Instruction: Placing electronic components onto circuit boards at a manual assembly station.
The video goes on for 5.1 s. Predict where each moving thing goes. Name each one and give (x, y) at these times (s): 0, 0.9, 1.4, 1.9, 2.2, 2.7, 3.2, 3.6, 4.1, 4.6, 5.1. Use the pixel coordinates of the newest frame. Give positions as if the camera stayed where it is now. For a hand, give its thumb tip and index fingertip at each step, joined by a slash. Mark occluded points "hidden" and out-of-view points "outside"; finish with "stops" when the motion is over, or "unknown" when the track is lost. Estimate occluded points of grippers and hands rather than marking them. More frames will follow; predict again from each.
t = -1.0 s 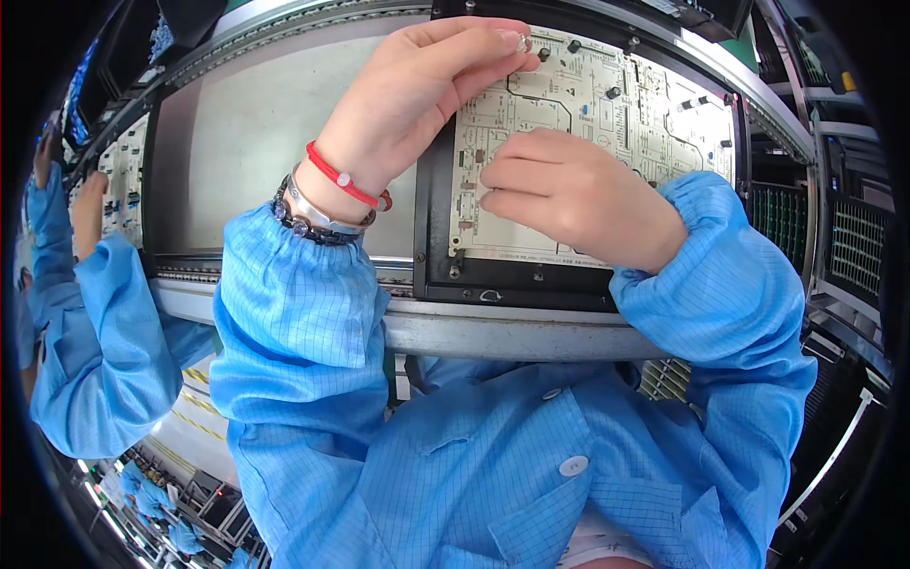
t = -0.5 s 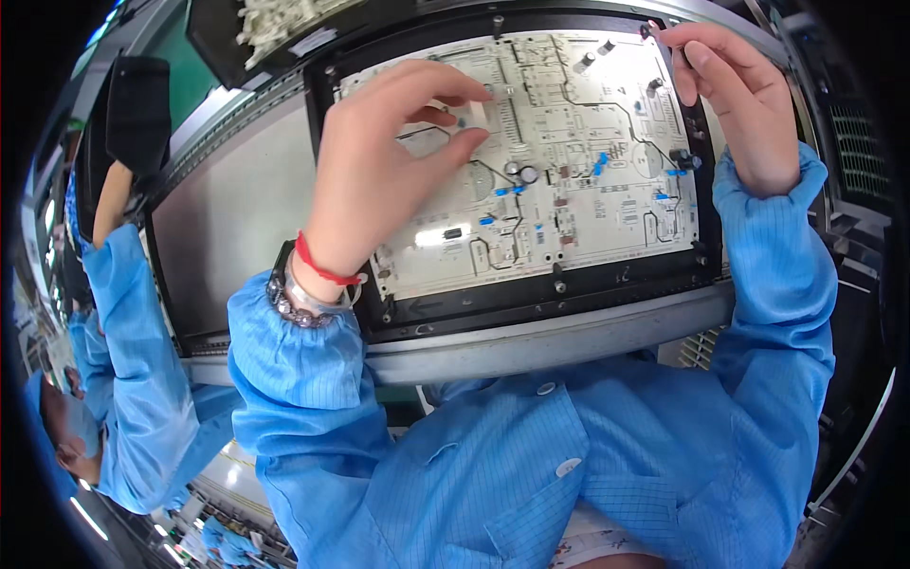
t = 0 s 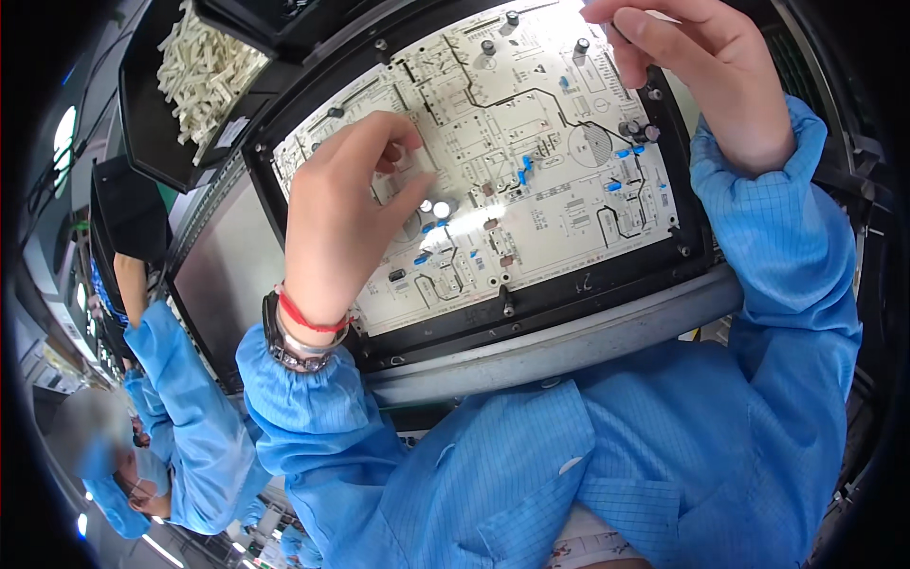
white plastic connector: hidden hidden (177, 85) (386, 122) (396, 148) (489, 137) (586, 89) (571, 56) (588, 62) (558, 84) (544, 91)
small black component: (549, 33) (608, 65) hidden hidden hidden hidden hidden hidden hidden hidden hidden
left hand: (420, 180)/(414, 147) (226, 86)/(227, 71) (153, 106)/(186, 66) (349, 136)/(369, 79) (376, 177)/(394, 106) (477, 185)/(469, 91) (568, 79)/(586, 49) (582, 54)/(565, 15) (580, 55)/(583, 35) (555, 101)/(567, 64) (540, 123)/(555, 67)
right hand: (704, 57)/(681, 44) (624, 82)/(590, 50) (606, 168)/(593, 162) (579, 222)/(571, 219) (562, 222)/(555, 219) (629, 100)/(600, 81) (691, 32)/(674, 19) (693, 46)/(682, 32) (688, 50)/(672, 39) (706, 54)/(691, 43) (684, 47)/(669, 39)

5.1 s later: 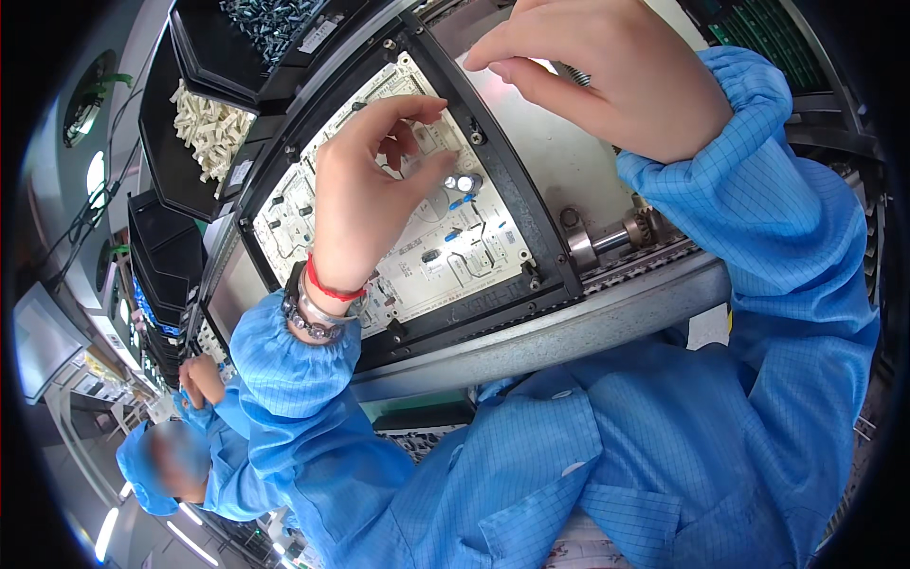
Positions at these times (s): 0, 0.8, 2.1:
left hand: (442, 162)/(442, 110) (442, 282)/(449, 268) (406, 481)/(400, 477)
right hand: (510, 60)/(502, 57) (589, 187)/(568, 173) (396, 352)/(406, 329)

